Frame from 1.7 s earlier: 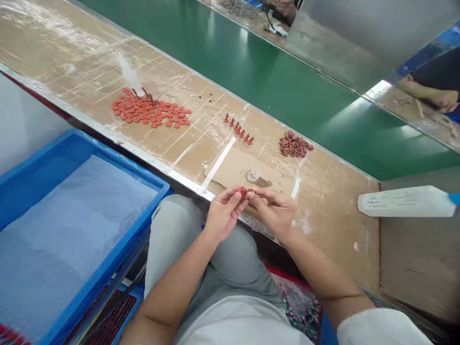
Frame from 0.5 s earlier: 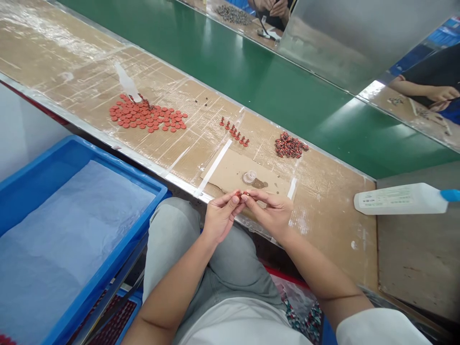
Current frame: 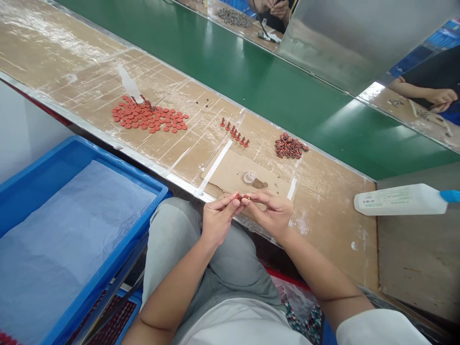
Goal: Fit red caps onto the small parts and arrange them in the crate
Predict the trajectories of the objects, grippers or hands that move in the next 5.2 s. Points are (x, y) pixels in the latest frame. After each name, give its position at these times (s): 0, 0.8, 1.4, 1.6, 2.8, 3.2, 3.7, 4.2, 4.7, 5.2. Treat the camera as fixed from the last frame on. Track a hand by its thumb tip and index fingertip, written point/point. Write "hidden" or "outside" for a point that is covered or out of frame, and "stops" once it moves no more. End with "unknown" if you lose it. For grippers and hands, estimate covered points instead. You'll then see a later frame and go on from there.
small dark red figurine on a round red base: (241, 196) (242, 197) (242, 197) (242, 197) (246, 201) (245, 198) (258, 157) (248, 145) stops
left hand: (238, 202)/(237, 194) (238, 202)/(238, 194) (238, 203)/(235, 198) (242, 206)/(238, 197) (242, 206)/(239, 201) (241, 205)/(238, 200) (220, 191)/(237, 192) (217, 190)/(233, 188) (211, 189)/(228, 182) (213, 190)/(231, 185)
right hand: (245, 203)/(246, 196) (245, 203)/(247, 196) (245, 204)/(246, 196) (246, 203)/(248, 195) (247, 205)/(248, 196) (247, 203)/(248, 194) (263, 157)/(267, 149) (251, 148)/(254, 142) (247, 172)/(246, 164) (223, 221)/(215, 212)

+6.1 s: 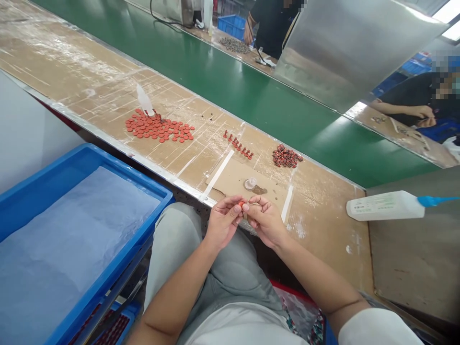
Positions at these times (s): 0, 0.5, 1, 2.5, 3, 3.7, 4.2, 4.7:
round red cap: (241, 204) (240, 203) (233, 196) (235, 194) stops
small dark red figurine: hidden hidden (277, 166) (267, 176) (264, 177) (260, 176) (257, 179) (257, 178)
left hand: (240, 206)/(239, 197) (238, 204)/(237, 196) (231, 197)/(230, 191) stops
right hand: (245, 207)/(250, 203) (243, 206)/(245, 202) (278, 164)/(280, 163) (270, 177)/(265, 174) (264, 180)/(260, 176) (263, 178)/(262, 172) (259, 180)/(258, 175) (258, 180)/(258, 175)

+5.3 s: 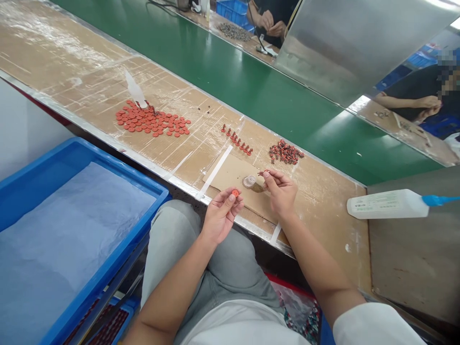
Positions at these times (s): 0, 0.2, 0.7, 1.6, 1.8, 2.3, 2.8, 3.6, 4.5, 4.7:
small dark red figurine: (262, 173) (258, 181) (243, 194) (243, 193) (243, 194) (243, 194) (242, 195) (243, 195) (245, 198) (247, 198)
left hand: (234, 196)/(234, 190) (234, 197)/(236, 190) (235, 197)/(235, 191) (234, 197)/(235, 191) (235, 197)/(234, 191) (235, 197)/(234, 192) (235, 198)/(234, 191) (236, 200)/(235, 193) (241, 206)/(238, 196) (242, 206)/(238, 196)
right hand: (266, 174)/(266, 170) (260, 186)/(262, 181) (246, 200)/(249, 191) (246, 201)/(248, 192) (245, 201)/(247, 192) (244, 201)/(246, 192) (244, 202)/(246, 193) (243, 202)/(245, 193) (247, 206)/(250, 197) (247, 205)/(249, 196)

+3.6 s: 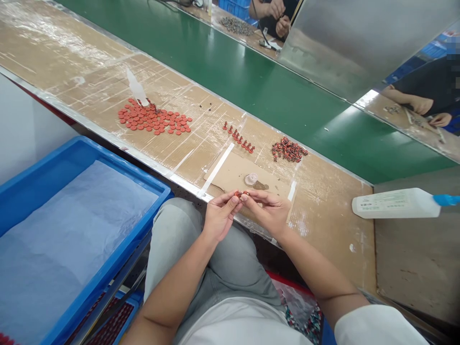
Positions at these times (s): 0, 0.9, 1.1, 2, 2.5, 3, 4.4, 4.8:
round red cap: (238, 195) (241, 197) (241, 197) (243, 198) (245, 202) (244, 210) (254, 155) (253, 155)
small dark red figurine: (244, 194) (246, 196) (248, 197) (249, 195) (250, 198) (249, 206) (256, 152) (256, 152)
left hand: (237, 198)/(236, 192) (242, 205)/(239, 195) (243, 205)/(239, 194) (245, 205)/(239, 193) (244, 206)/(240, 194) (246, 211)/(241, 201) (213, 187)/(230, 187) (213, 189)/(230, 186)
right hand: (244, 200)/(246, 192) (248, 205)/(251, 196) (248, 203)/(250, 195) (248, 202)/(251, 192) (249, 203)/(253, 193) (250, 209)/(253, 200) (257, 156)/(257, 153) (257, 154)/(258, 150)

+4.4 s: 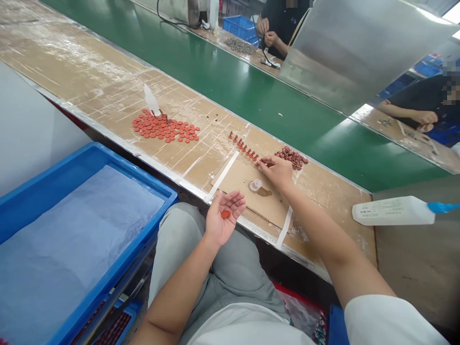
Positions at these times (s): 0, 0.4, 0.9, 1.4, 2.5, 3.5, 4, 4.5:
round red cap: (225, 214) (225, 213) (229, 215) (230, 219) (249, 206) (241, 197) stops
small dark red figurine: hidden hidden hidden hidden hidden (276, 165) (275, 175) (263, 180)
left hand: (221, 192)/(238, 192) (221, 193)/(238, 191) (219, 192)/(237, 184) (224, 193)/(243, 190) (249, 211)/(249, 200) (240, 200)/(239, 194) stops
right hand: (261, 163)/(261, 161) (260, 162)/(262, 158) (238, 225)/(233, 211) (235, 227)/(226, 217) (252, 209)/(252, 204) (277, 167)/(276, 166) (276, 173)/(277, 170) (266, 181)/(267, 175)

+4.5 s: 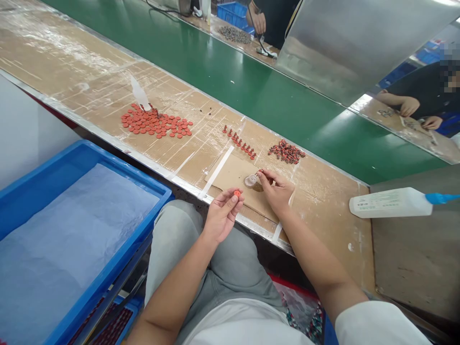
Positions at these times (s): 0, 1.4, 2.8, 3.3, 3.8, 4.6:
small dark red figurine: (258, 174) (261, 171) (246, 193) stops
right hand: (261, 176)/(262, 170) (264, 172)/(264, 168) (247, 199)/(250, 190) (246, 199)/(249, 191) stops

